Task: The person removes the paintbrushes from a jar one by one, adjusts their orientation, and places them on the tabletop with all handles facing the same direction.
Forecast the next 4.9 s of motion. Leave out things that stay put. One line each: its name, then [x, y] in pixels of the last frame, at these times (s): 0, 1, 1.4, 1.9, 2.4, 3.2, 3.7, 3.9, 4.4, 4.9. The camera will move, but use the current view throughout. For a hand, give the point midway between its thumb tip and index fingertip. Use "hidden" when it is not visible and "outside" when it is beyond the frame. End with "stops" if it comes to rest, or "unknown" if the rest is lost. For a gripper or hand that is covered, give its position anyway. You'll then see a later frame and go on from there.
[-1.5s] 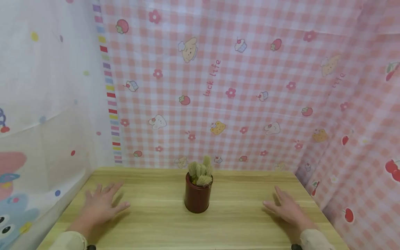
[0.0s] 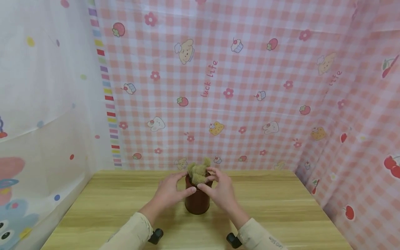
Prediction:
yellow-handled paintbrush: [201, 181] [201, 168] [219, 158] [231, 188] [221, 206] [216, 208] stops
right hand: [200, 174] [208, 151] [232, 140] [236, 166] [225, 184] [218, 185] [220, 182] [220, 175] [210, 169] [205, 169]

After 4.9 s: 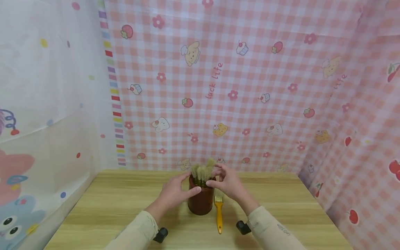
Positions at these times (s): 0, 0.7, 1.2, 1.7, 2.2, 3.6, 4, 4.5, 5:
yellow-handled paintbrush: hidden [209, 175] [221, 161] [237, 174] [235, 201] [230, 211] stops
right hand: [208, 170] [206, 165] [225, 142] [239, 153] [232, 178] [226, 189] [226, 189] [227, 188] [229, 176]

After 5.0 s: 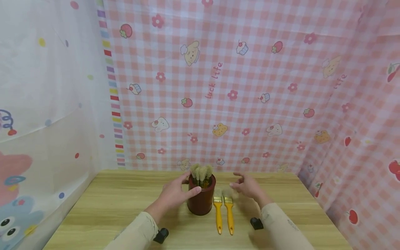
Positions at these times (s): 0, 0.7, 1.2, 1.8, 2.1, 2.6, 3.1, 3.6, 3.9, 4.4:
yellow-handled paintbrush: hidden hidden [208, 175] [215, 164] [235, 165] [250, 200] [242, 211] [240, 210] stops
right hand: [228, 176] [209, 171] [205, 172] [219, 150] [236, 145] [245, 178] [237, 188] stops

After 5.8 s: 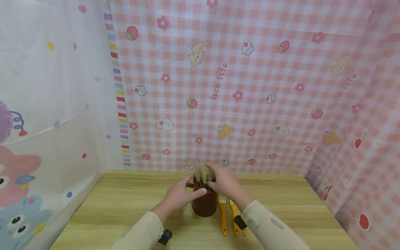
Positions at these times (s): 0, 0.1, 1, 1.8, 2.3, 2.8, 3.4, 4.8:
yellow-handled paintbrush: [208, 176] [208, 175] [223, 161] [258, 196] [255, 213] [253, 214] stops
right hand: [205, 170] [205, 170] [228, 143] [253, 174] [251, 189] [249, 193] [249, 192] [249, 189]

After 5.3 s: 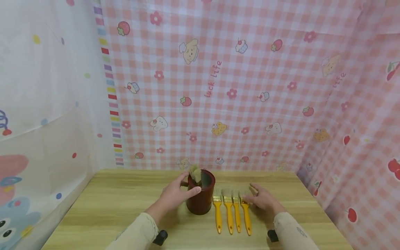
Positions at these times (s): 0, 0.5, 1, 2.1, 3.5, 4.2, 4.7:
yellow-handled paintbrush: hidden hidden hidden hidden [200, 175] [221, 156] [230, 159]
right hand: [244, 187] [243, 186] [243, 187] [208, 163] [198, 169] [225, 138] [233, 141]

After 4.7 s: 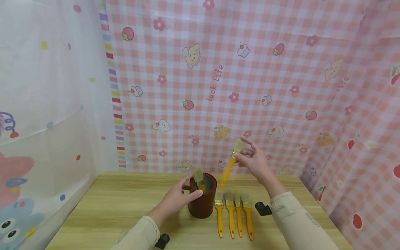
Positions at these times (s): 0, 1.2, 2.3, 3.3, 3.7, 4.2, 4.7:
yellow-handled paintbrush: [232, 162] [269, 205] [259, 218] [259, 215] stops
right hand: [235, 144] [262, 185] [252, 196] stops

